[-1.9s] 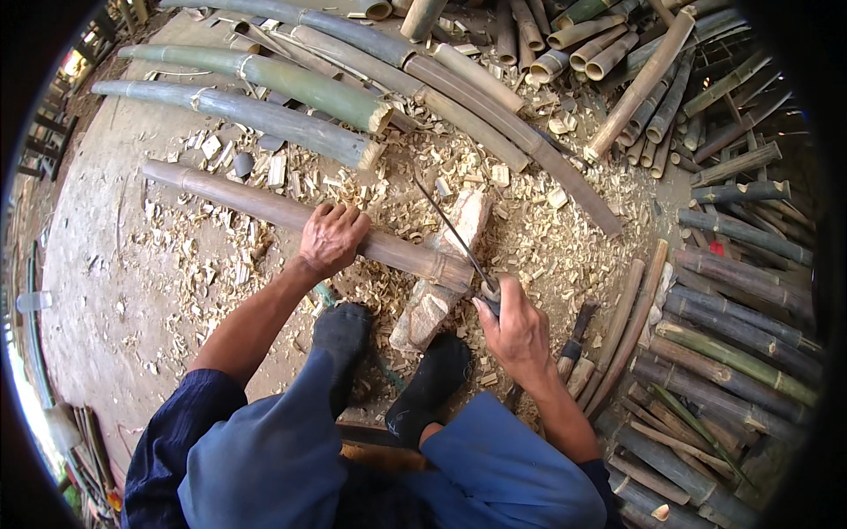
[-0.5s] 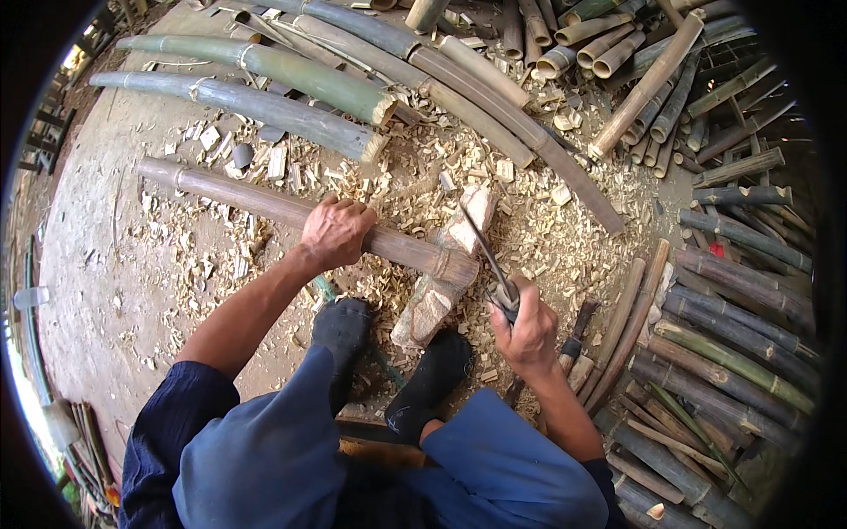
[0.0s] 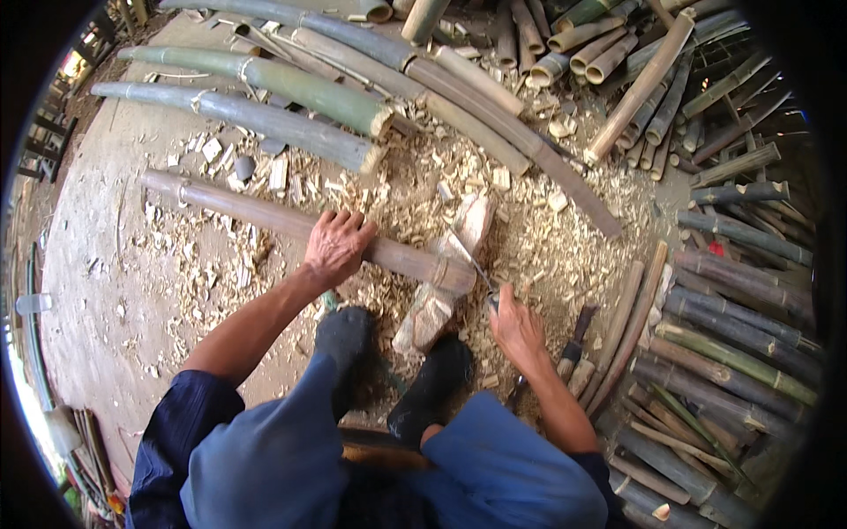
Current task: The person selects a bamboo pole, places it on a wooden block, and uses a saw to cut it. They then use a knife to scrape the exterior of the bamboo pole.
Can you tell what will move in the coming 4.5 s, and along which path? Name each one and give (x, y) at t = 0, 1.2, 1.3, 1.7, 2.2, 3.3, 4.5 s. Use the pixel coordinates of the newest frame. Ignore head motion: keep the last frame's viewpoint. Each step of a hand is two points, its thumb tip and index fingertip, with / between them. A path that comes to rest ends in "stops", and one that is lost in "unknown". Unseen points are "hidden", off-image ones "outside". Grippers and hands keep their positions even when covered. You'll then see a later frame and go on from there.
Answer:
machete with a dark handle: (476, 267) (466, 260) (461, 255) (465, 246) (472, 265) (467, 250) (476, 265)

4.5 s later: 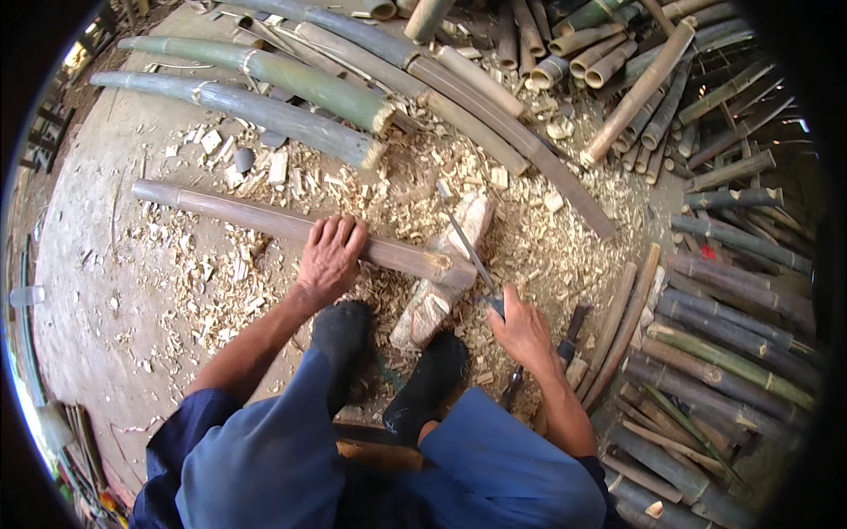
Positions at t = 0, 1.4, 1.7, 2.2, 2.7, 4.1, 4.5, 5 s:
brown bamboo pole: (304, 229) (296, 228) (235, 242) (130, 224) (108, 211) outside (225, 18) (194, 170)
machete with a dark handle: (476, 262) (540, 285) (540, 285) (540, 285) (540, 285) (659, 407) (704, 466) (644, 442)
pale wooden block: (443, 272) (448, 265) (451, 267) (414, 233) (411, 264) (452, 269) stops
left hand: (351, 256)/(360, 225) (220, 195)/(226, 199) (119, 189)/(131, 179) unknown
right hand: (492, 304)/(507, 295) (415, 309)/(469, 295) (428, 309)/(458, 290) (458, 280)/(466, 230) (471, 264)/(480, 227) (597, 405)/(603, 389) (639, 452)/(665, 422) (482, 351)/(496, 334)

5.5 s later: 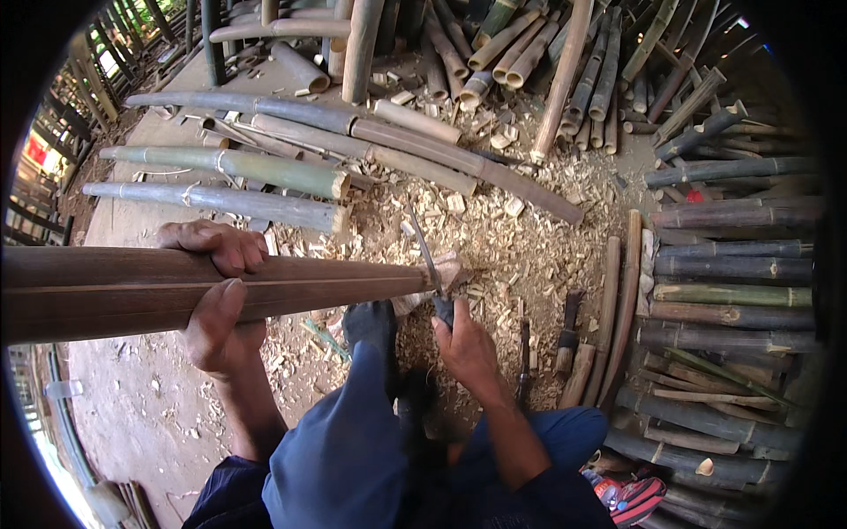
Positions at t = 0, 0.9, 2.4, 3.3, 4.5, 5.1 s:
brown bamboo pole: (245, 287) (276, 298) (269, 278) (257, 270) (271, 291) (286, 297)
machete with a dark handle: (431, 268) (461, 247) (445, 273) (452, 266) (425, 258) (446, 254)
left hand: (230, 289)/(195, 224) (255, 316)/(215, 251) (255, 251)/(225, 207) (230, 248)/(214, 209) (225, 290)/(193, 230) (243, 335)/(213, 263)
right hand: (441, 316)/(459, 306) (447, 317)/(464, 303) (439, 312)/(457, 308) (452, 324)/(469, 321) (433, 319)/(454, 307) (443, 320)/(462, 311)

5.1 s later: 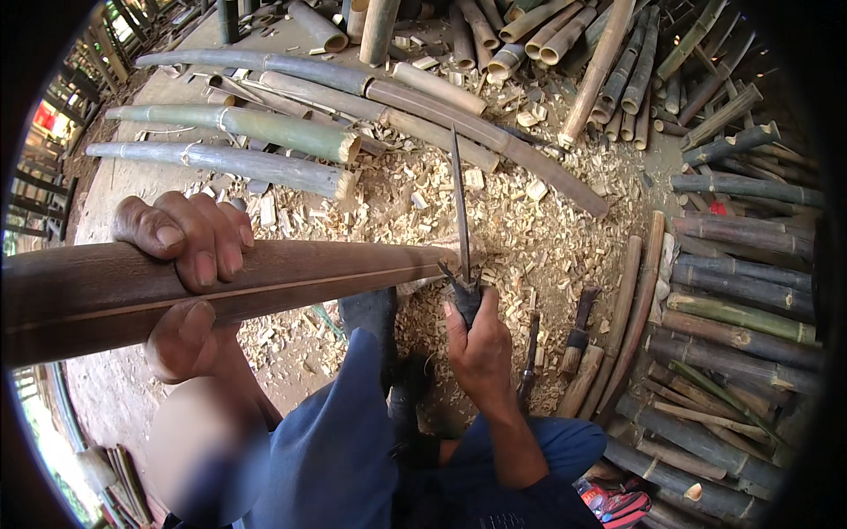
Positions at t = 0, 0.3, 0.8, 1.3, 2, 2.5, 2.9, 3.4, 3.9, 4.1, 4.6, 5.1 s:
brown bamboo pole: (251, 280) (265, 277) (235, 237) outside hidden hidden hidden hidden hidden hidden hidden hidden
machete with a dark handle: (463, 238) (478, 259) (459, 265) (507, 302) (503, 320) (529, 324) (468, 438) outside outside outside hidden outside
left hand: (198, 327)/(162, 236) (203, 328)/(164, 239) (227, 222)/(210, 165) (482, 31)/(446, 9) unknown
right hand: (448, 307)/(469, 299) (463, 317)/(480, 313) (457, 324)/(474, 321) (485, 339)/(484, 335) (484, 351)/(485, 354) (499, 377)/(513, 347) (445, 525)/(492, 468) outside outside outside outside outside

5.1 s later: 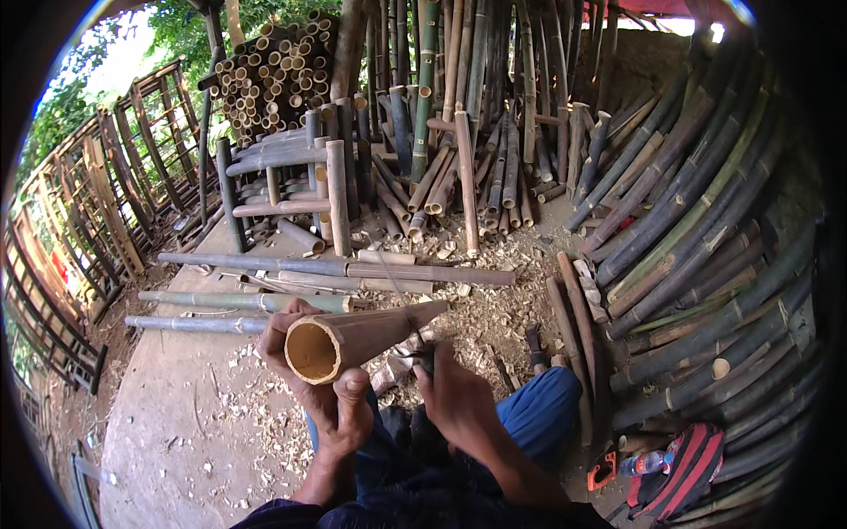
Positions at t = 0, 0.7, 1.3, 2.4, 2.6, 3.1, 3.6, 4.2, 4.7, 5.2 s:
brown bamboo pole: (380, 331) (355, 337) (366, 339) (377, 336) (359, 335) (372, 332) (361, 334) (363, 340) (364, 331) (366, 329)
machete with a dark handle: (406, 317) (420, 282) (405, 308) (466, 354) (448, 339) (398, 316) (399, 315) (417, 351) (404, 349) (393, 319)
left hand: (350, 383)/(295, 313) (344, 387)/(268, 329) (358, 389)/(279, 326) (328, 394)/(263, 333) (317, 393)/(252, 333) (361, 395)/(271, 338) (336, 388)/(259, 336) (347, 386)/(267, 345) (332, 383)/(257, 338) (337, 393)/(264, 336)
right hand: (420, 369)/(442, 360) (416, 379)/(437, 352) (413, 375)/(433, 361) (453, 376)/(460, 369) (444, 381)/(453, 383) (415, 382)/(428, 360) (403, 386)/(421, 366) (412, 390)/(428, 370) (413, 381)/(428, 370) (400, 386)/(417, 363)

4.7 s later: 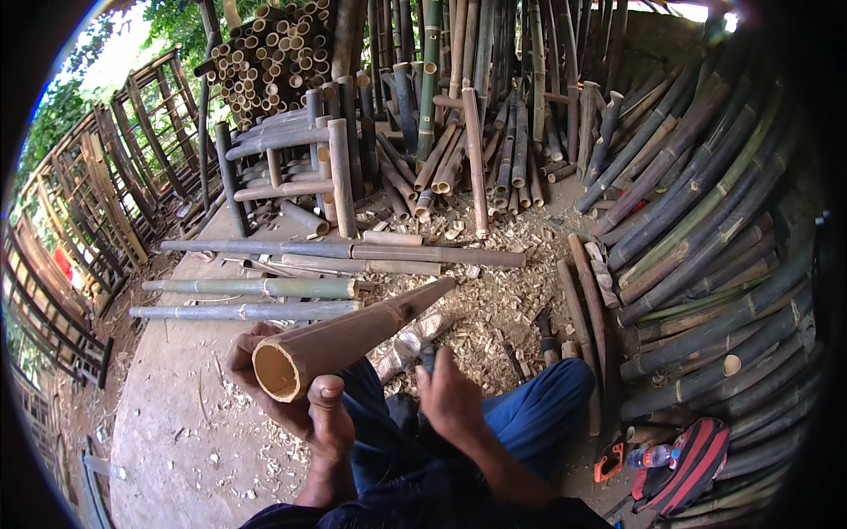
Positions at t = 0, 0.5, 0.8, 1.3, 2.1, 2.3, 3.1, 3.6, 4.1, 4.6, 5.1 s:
brown bamboo pole: (371, 327) (372, 324) (367, 325) (370, 325) (337, 231) (360, 245) (427, 339) stops
machete with a dark handle: (416, 337) (403, 306) (451, 317) (395, 314) (624, 381) (597, 371) (468, 327) (438, 320) (425, 325) stops
left hand: (334, 390)/(253, 334) (339, 403)/(260, 333) (328, 400)/(256, 332) (327, 410)/(266, 325) (330, 212)/(315, 212) (370, 239)/(364, 239) (416, 389)/(396, 378) (415, 389)/(394, 383) (412, 386)/(391, 379) (415, 389)/(395, 384) (416, 389)/(400, 382)
right hand: (424, 371)/(440, 359) (411, 378)/(429, 353) (438, 372)/(455, 366) (418, 372)/(434, 355) (606, 411)/(616, 401) (561, 412)/(569, 405) (476, 344)/(482, 350) (454, 322)/(464, 321) stops

